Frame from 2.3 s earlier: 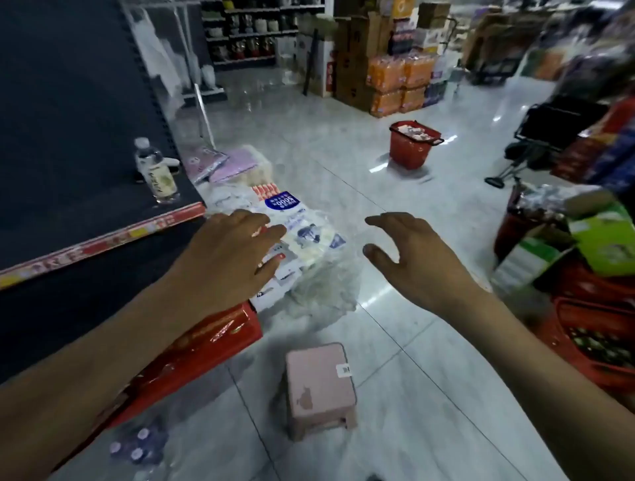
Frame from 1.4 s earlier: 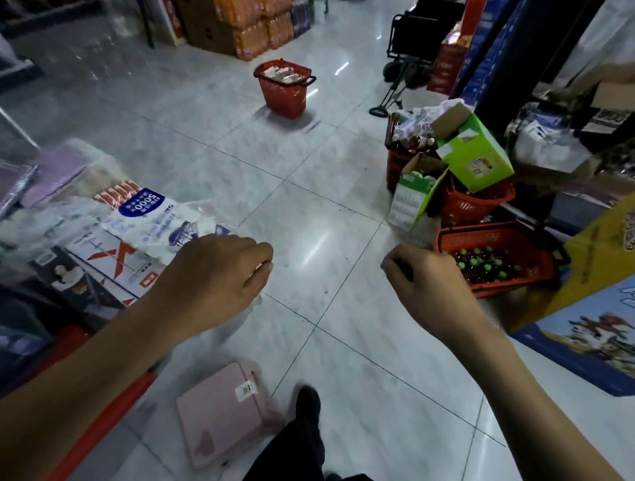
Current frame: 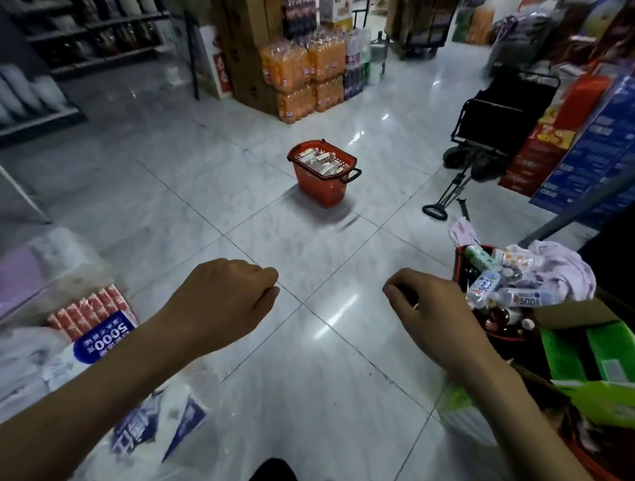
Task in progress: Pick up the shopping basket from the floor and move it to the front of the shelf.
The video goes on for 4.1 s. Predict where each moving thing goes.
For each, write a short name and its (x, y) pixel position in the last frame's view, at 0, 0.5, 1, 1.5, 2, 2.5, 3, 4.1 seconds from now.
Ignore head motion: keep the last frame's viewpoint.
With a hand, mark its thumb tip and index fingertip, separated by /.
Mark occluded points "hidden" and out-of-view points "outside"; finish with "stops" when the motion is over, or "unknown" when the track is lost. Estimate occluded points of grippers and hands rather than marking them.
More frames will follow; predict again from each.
red shopping basket: (323, 173) (323, 173) (323, 173) (323, 173) (323, 173) (323, 173) (323, 173) (312, 135)
left hand: (274, 284)/(251, 296) (277, 154)/(266, 159) (286, 111)/(279, 114) (284, 81)/(282, 83) (276, 75)/(275, 78) (292, 101)/(293, 102) (303, 136)/(302, 135) (321, 104)/(317, 106)
right hand: (392, 289)/(388, 298) (344, 146)/(342, 152) (335, 108)/(335, 112) (318, 86)/(318, 90) (315, 80)/(314, 82) (333, 116)/(335, 120) (338, 158)/(347, 163) (320, 140)/(323, 143)

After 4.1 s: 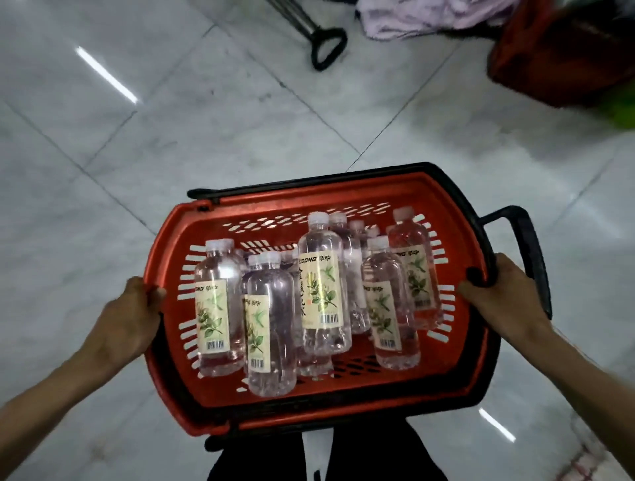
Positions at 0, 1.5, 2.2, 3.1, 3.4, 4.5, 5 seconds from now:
red shopping basket: (322, 303) outside outside outside outside outside outside
left hand: (171, 279)/(154, 293) outside outside outside outside unknown
right hand: (455, 280)/(471, 271) outside outside outside outside outside outside

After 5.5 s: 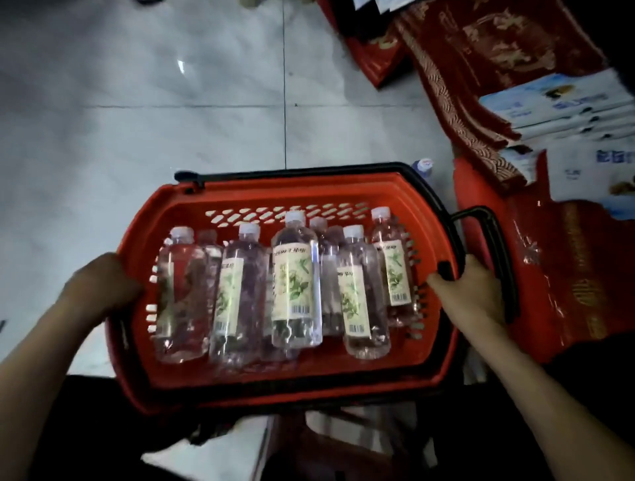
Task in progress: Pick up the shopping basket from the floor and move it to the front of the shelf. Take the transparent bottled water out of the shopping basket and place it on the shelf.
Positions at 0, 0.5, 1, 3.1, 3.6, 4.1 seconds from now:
left hand: (142, 287)/(124, 283) (264, 263)/(250, 231) (266, 301)/(243, 296) unknown
right hand: (431, 276)/(444, 275) (416, 278)/(437, 254) (304, 283)/(322, 262) unknown

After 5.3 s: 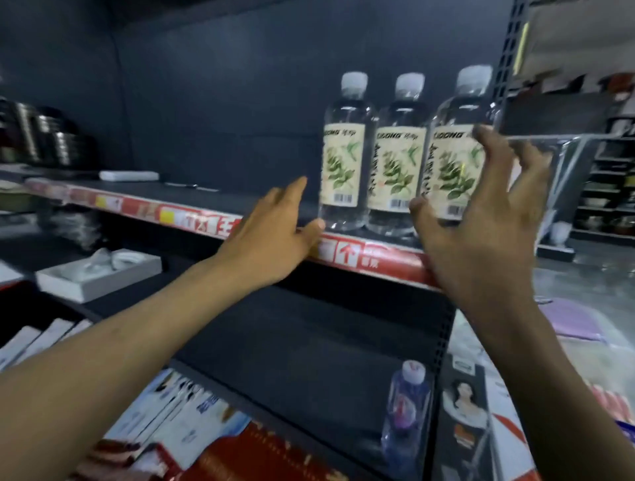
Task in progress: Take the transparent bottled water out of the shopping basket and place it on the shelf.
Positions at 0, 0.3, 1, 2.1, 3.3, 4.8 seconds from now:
clear water bottle with floral label: hidden hidden hidden hidden (88, 257) (263, 155)
clear water bottle with floral label: hidden hidden outside outside (166, 244) (306, 158)
left hand: (324, 218)/(303, 171) (82, 443)/(91, 359) unknown
right hand: (415, 199)/(474, 134) (172, 379)/(186, 321) outside outside (131, 257)/(164, 208) (249, 232)/(260, 197)

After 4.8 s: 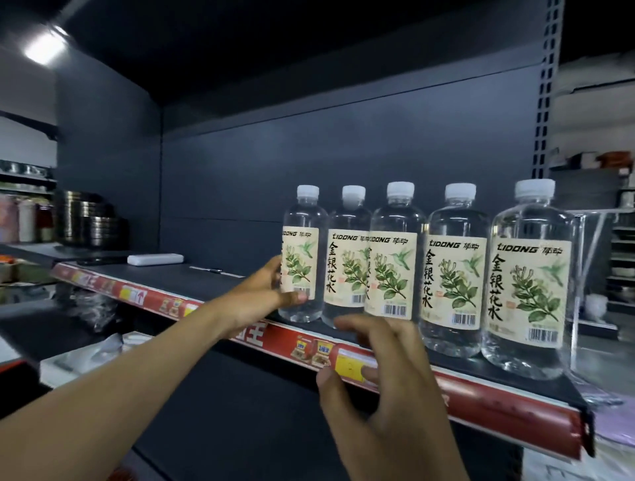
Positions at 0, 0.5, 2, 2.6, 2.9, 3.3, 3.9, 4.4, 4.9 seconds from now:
clear water bottle with floral label: hidden hidden hidden hidden hidden hidden outside (191, 233) (220, 246)
clear water bottle with floral label: hidden hidden hidden hidden hidden hidden (89, 480) (234, 238) (253, 246)
left hand: (307, 298)/(304, 264) outside unknown
right hand: (308, 381)/(318, 329) outside unknown

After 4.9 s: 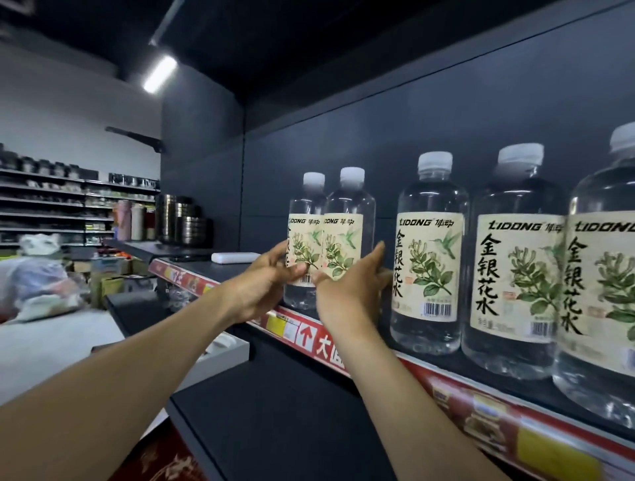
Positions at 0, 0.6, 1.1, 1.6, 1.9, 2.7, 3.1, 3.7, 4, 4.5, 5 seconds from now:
left hand: (308, 271)/(312, 248) (311, 274)/(308, 248) outside unknown
right hand: (317, 271)/(386, 238) (314, 277)/(396, 244) outside unknown

